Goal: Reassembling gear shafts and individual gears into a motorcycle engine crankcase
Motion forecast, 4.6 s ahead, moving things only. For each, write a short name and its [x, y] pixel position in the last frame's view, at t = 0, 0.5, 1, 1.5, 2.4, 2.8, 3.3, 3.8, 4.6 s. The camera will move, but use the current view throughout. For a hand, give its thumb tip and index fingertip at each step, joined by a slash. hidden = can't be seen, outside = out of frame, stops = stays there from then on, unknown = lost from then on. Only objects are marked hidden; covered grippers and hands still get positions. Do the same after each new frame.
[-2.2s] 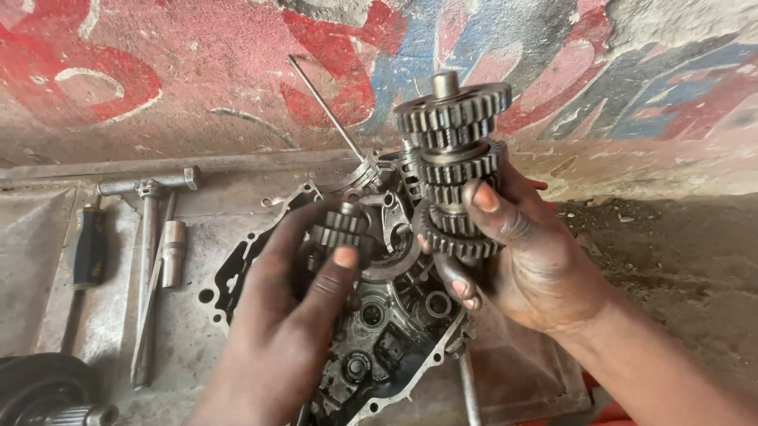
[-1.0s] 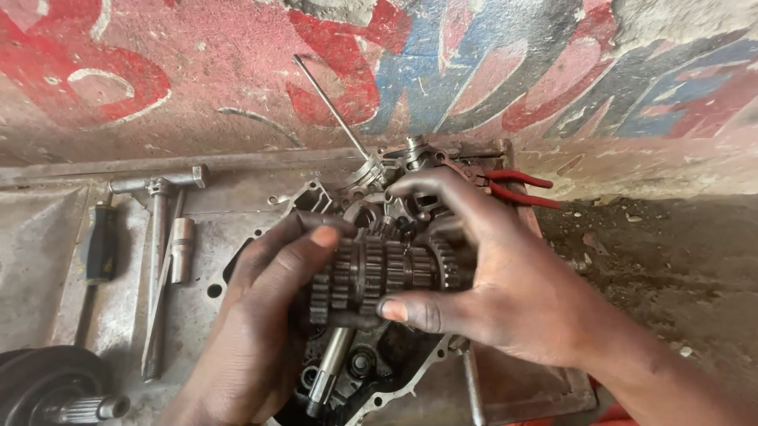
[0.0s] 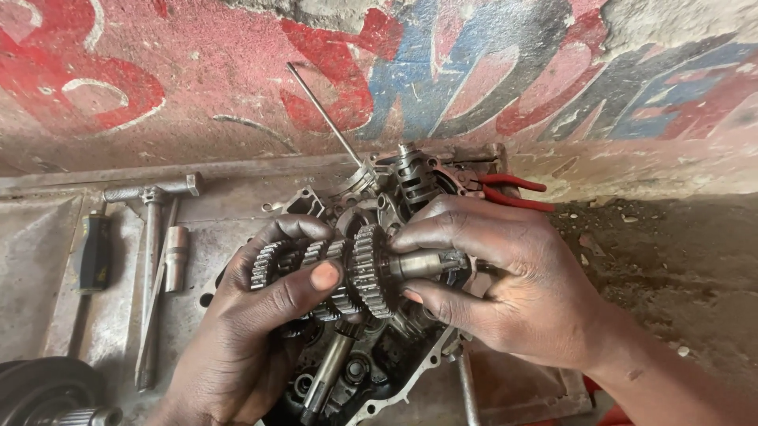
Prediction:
long gear shaft with stacked gears: [338, 276] [337, 279] [332, 303] [334, 310] [345, 314] [340, 322] [345, 318] [346, 321] [358, 325]
single large steel gear: [373, 271] [376, 279] [372, 308] [372, 311] [383, 300] [378, 317] [385, 311] [384, 315] [395, 324]
left hand: [333, 271]/[327, 243] [355, 298]/[347, 240] [351, 348]/[364, 282] [357, 356]/[371, 282] [364, 318]/[379, 259] [371, 359]/[382, 276] [392, 378]/[398, 276] [395, 381]/[401, 284] [403, 376]/[382, 303]
right hand: [400, 292]/[394, 248] [403, 300]/[400, 255] [403, 330]/[390, 285] [397, 331]/[384, 293] [419, 313]/[396, 275] [413, 329]/[390, 289] [421, 324]/[396, 293] [424, 333]/[405, 294] [425, 340]/[413, 305]

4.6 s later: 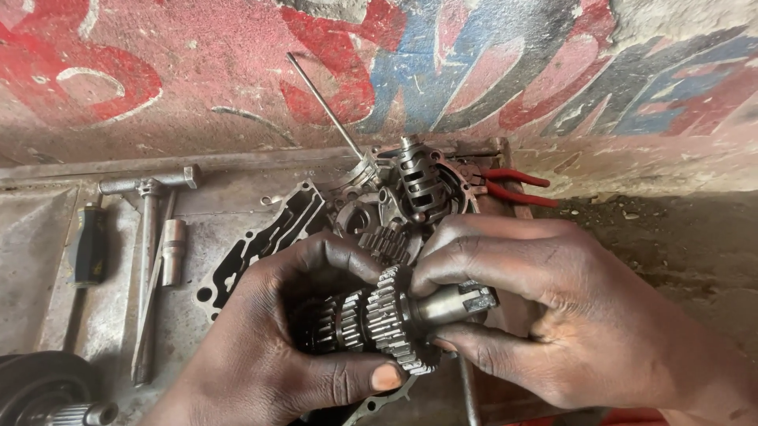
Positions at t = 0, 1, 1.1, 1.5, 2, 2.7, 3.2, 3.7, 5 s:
long gear shaft with stacked gears: [361, 319] [364, 299] [365, 299] [375, 323] [345, 292] [366, 311] [344, 301] [344, 291] [333, 278]
red-handled pliers: [497, 182] [497, 182] [497, 182] [497, 182] [497, 182] [498, 175] [500, 150] [456, 223] [507, 161]
single large steel gear: [399, 319] [380, 242] [379, 239] [380, 257] [342, 224] [363, 254] [358, 259] [358, 249] [341, 238]
left hand: [408, 373]/[386, 298] [336, 258]/[372, 192] [343, 265]/[371, 187] [367, 289]/[365, 238] [314, 245]/[324, 206] [358, 276]/[354, 230] [390, 299]/[349, 232] [397, 283]/[346, 226] [370, 274]/[327, 221]
right hand: [431, 336]/[418, 300] [397, 286]/[404, 234] [400, 281]/[401, 233] [406, 303]/[407, 247] [401, 287]/[378, 210] [534, 202]/[491, 146] [509, 186]/[514, 149] [443, 235]/[442, 201] [516, 197]/[524, 146]

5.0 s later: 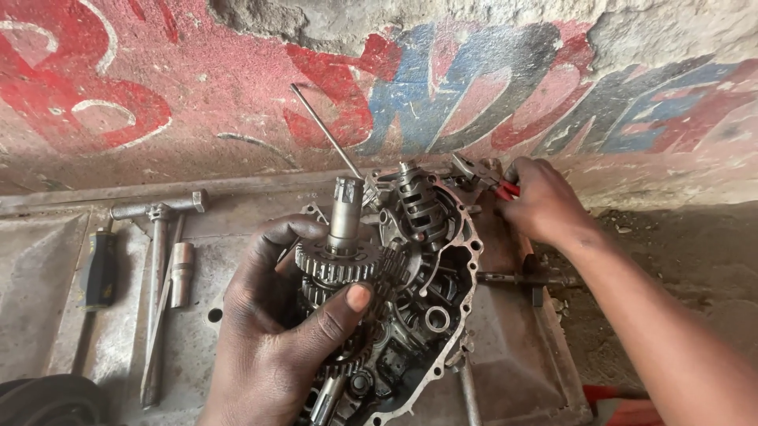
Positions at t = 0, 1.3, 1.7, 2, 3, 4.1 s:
long gear shaft with stacked gears: [332, 296] [387, 333] [395, 342] [388, 338] [365, 323] [378, 328]
red-handled pliers: [495, 181] [451, 172] stops
single large steel gear: [339, 258] [392, 292] [404, 298] [412, 291] [375, 259] [386, 216]
small steel bushing ring: hidden [400, 284] [410, 285] [425, 263] [427, 214] hidden
left hand: [367, 292]/[326, 242] [376, 319]/[368, 249] [391, 319]/[393, 257] [377, 300]/[397, 264] [355, 279]/[401, 226] [360, 277]/[398, 217]
right hand: [506, 215]/[512, 166] [413, 300]/[384, 275] [431, 287]/[403, 269] [449, 263]/[423, 240] [442, 224]/[413, 202] [408, 233]/[426, 212]

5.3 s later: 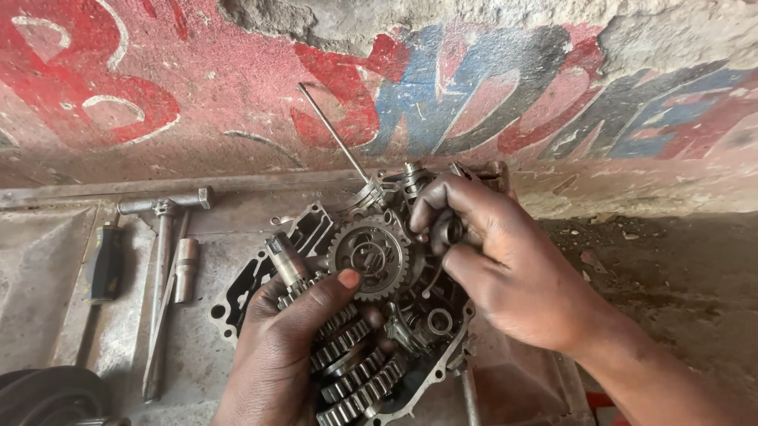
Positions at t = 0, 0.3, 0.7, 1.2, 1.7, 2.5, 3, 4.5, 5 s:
long gear shaft with stacked gears: [338, 337] [338, 337] [340, 338] [346, 345] [347, 348] [352, 356] [353, 356] [343, 351] [339, 345]
single large steel gear: [370, 258] [371, 264] [370, 262] [381, 271] [381, 273] [390, 282] [394, 284] [397, 288] [389, 285]
small steel bushing ring: [448, 231] [435, 228] [431, 243] [377, 268] [381, 271] [392, 283] [396, 285] [395, 288] [388, 286]
left hand: [363, 250]/[380, 229] [368, 249]/[383, 231] [370, 253]/[382, 239] [370, 254]/[381, 245] [369, 260]/[380, 254] [367, 269]/[375, 271] [373, 269]/[381, 275] [371, 283]/[378, 307] [362, 274]/[368, 287]
right hand: [422, 247]/[415, 242] [406, 260]/[400, 251] [404, 268]/[395, 256] [377, 282]/[369, 265] [383, 280]/[374, 257] [391, 289]/[378, 262] [387, 293]/[375, 264] [376, 302]/[369, 274] [404, 273]/[376, 245]

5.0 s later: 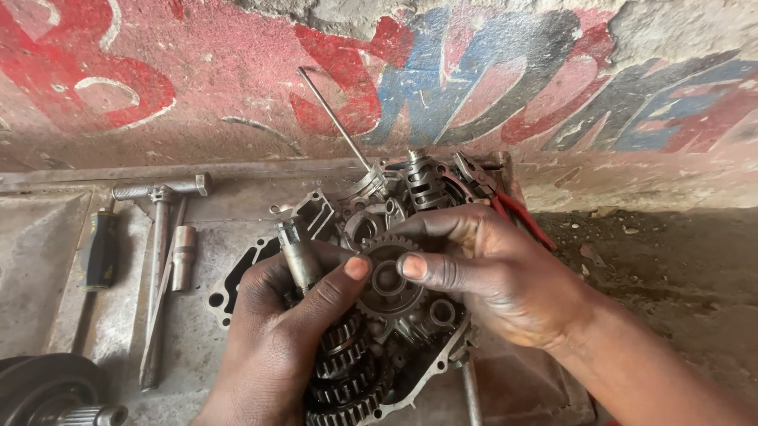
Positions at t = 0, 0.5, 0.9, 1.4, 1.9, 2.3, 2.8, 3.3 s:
long gear shaft with stacked gears: [338, 337] [373, 346] [372, 345] [373, 352] [368, 356] stops
single large steel gear: [390, 277] [386, 224] [394, 217] [395, 223] [388, 235] [386, 240] [380, 243] [379, 246]
small steel bushing ring: [388, 278] [387, 230] [394, 223] hidden hidden hidden hidden hidden
left hand: [362, 266]/[368, 279] [373, 312]/[392, 272] [376, 290]/[390, 235] [382, 294]/[371, 199] [388, 299]/[383, 228] [387, 301]/[383, 221] [382, 299]/[381, 226] [386, 294]/[375, 243]
right hand: [405, 265]/[377, 236] [413, 239]/[386, 213] [421, 232]/[405, 202] [419, 241]/[397, 211] [415, 256]/[393, 224] [402, 257]/[396, 228] [396, 254]/[387, 230] [396, 258]/[389, 226]

